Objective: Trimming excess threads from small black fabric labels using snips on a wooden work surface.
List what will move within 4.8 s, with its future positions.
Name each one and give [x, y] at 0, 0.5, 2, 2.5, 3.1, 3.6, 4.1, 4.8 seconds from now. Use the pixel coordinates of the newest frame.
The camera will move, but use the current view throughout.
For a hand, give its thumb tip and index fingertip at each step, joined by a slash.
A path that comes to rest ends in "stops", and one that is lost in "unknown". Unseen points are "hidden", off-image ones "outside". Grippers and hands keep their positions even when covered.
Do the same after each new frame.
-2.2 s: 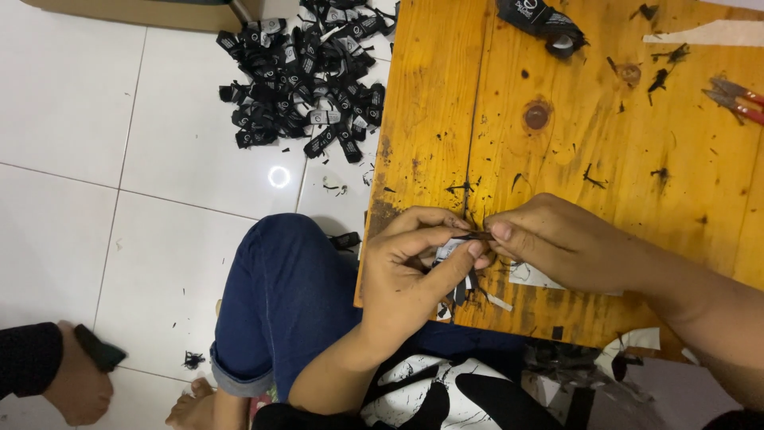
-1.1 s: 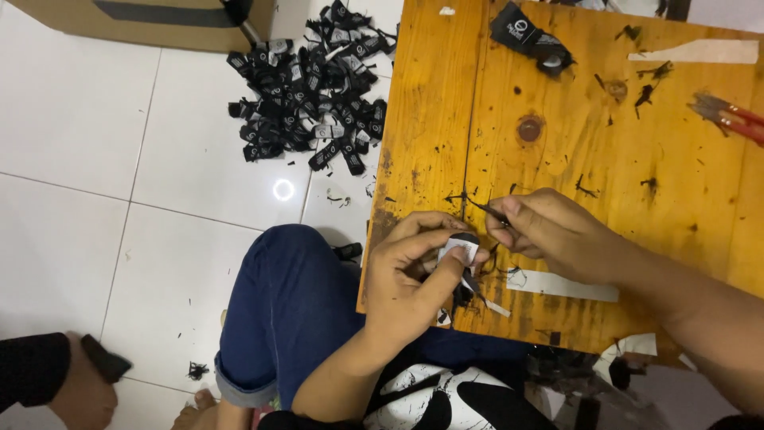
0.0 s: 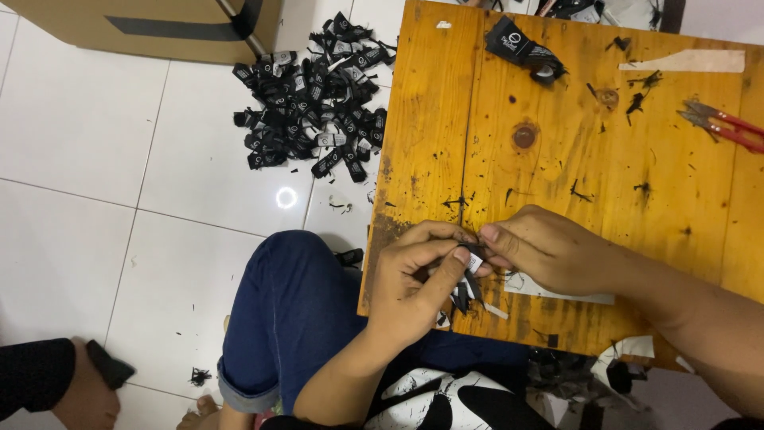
bunch of black and white fabric labels: [469, 272] [469, 274] [459, 241] [420, 212] [404, 206] [433, 248] [451, 247] [470, 253]
black thread snips: [483, 246] [483, 248] [502, 196] [458, 173] [466, 138] [482, 162] [527, 186] [522, 212]
left hand: [467, 252]/[477, 255] [469, 253]/[476, 254] [440, 244]/[461, 212] [407, 200]/[418, 212] [389, 196]/[397, 194] [411, 237]/[423, 224] [435, 241]/[435, 209] [452, 248]/[440, 219]
right hand: [487, 220]/[515, 279] [481, 219]/[522, 279] [462, 231]/[457, 206] [431, 195]/[430, 184] [440, 145]/[442, 148] [462, 168]/[455, 177] [486, 203]/[485, 205] [468, 237]/[465, 225]

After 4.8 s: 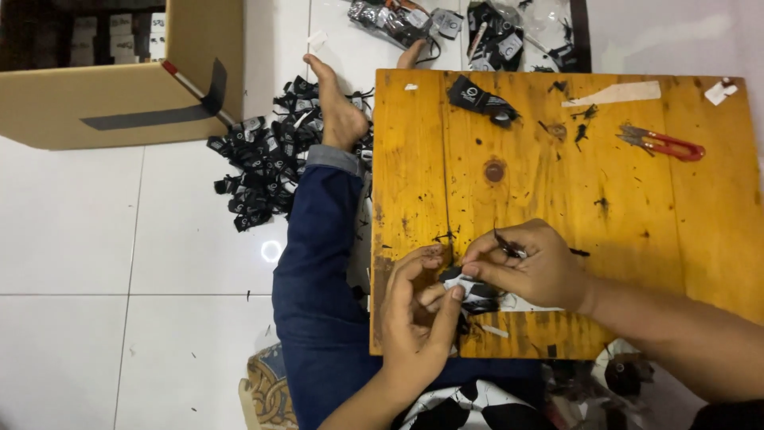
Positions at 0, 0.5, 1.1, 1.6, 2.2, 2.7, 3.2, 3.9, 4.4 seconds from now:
bunch of black and white fabric labels: [470, 290] [468, 293] [462, 306] [472, 308] [467, 308] [457, 307] [456, 308] stops
black thread snips: [510, 246] [512, 258] [507, 265] [498, 260] [493, 258] [495, 253] [524, 216] [475, 281] [472, 284]
left hand: [454, 289]/[439, 263] [447, 282]/[455, 276] [447, 287]/[447, 296] [468, 299]/[464, 284] [461, 294]/[461, 293] [461, 292]/[463, 291] [456, 290]/[463, 298] [453, 291]/[463, 285] [456, 290]/[466, 288]
right hand: [466, 274]/[461, 264] [468, 279]/[463, 268] [464, 294]/[459, 280] [470, 286]/[466, 289] [468, 287]/[465, 286] [470, 280]/[467, 281] [494, 236]/[480, 245] [483, 277]/[498, 310] [482, 282]/[501, 314]

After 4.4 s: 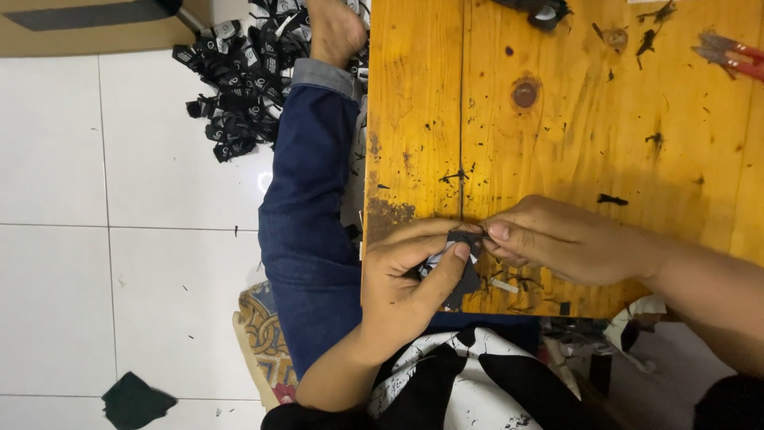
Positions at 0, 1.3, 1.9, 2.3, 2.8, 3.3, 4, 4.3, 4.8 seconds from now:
bunch of black and white fabric labels: [460, 265] [464, 268] [467, 268] [468, 270] [468, 270] [470, 273] [469, 273] [469, 273] [457, 244]
black thread snips: [485, 235] [487, 237] [487, 238] [485, 238] [486, 240] [486, 237] [486, 241] [486, 242] [517, 185]
left hand: [468, 245]/[481, 243] [475, 249]/[486, 241] [477, 250]/[487, 246] [477, 250]/[487, 246] [478, 250]/[489, 251] [482, 253]/[492, 249] [483, 255]/[483, 262] [484, 257]/[481, 270] [431, 241]/[471, 227]
right hand: [498, 234]/[514, 269] [495, 230]/[516, 271] [491, 233]/[520, 272] [490, 234]/[518, 270] [488, 236]/[519, 270] [494, 228]/[515, 270] [487, 216]/[524, 268] [486, 217]/[522, 269] [511, 181]/[501, 221]

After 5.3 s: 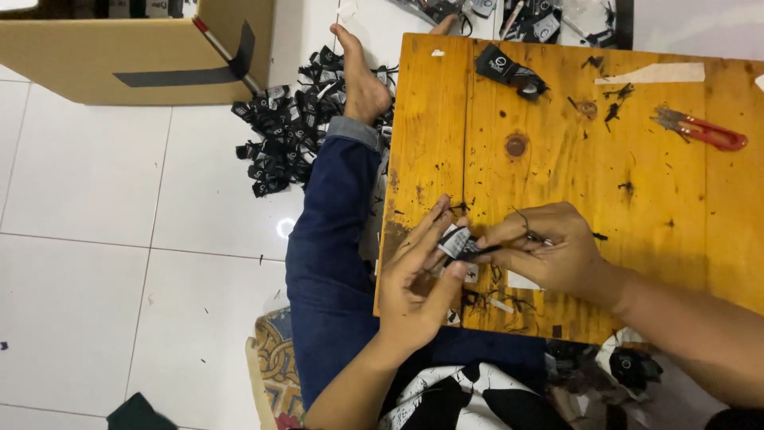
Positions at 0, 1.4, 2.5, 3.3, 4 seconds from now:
bunch of black and white fabric labels: [460, 246] [469, 263] [479, 270] [483, 279] [474, 278]
black thread snips: [536, 235] [523, 239] [567, 310] [541, 246] [524, 243]
left hand: [466, 263]/[452, 216] [465, 262]/[444, 240] [440, 270]/[437, 224] [484, 299]/[475, 269] [456, 257]/[479, 262]
right hand: [476, 258]/[474, 248] [475, 269]/[478, 253] [503, 282]/[493, 296] [486, 269]/[487, 260] [482, 270]/[482, 259]

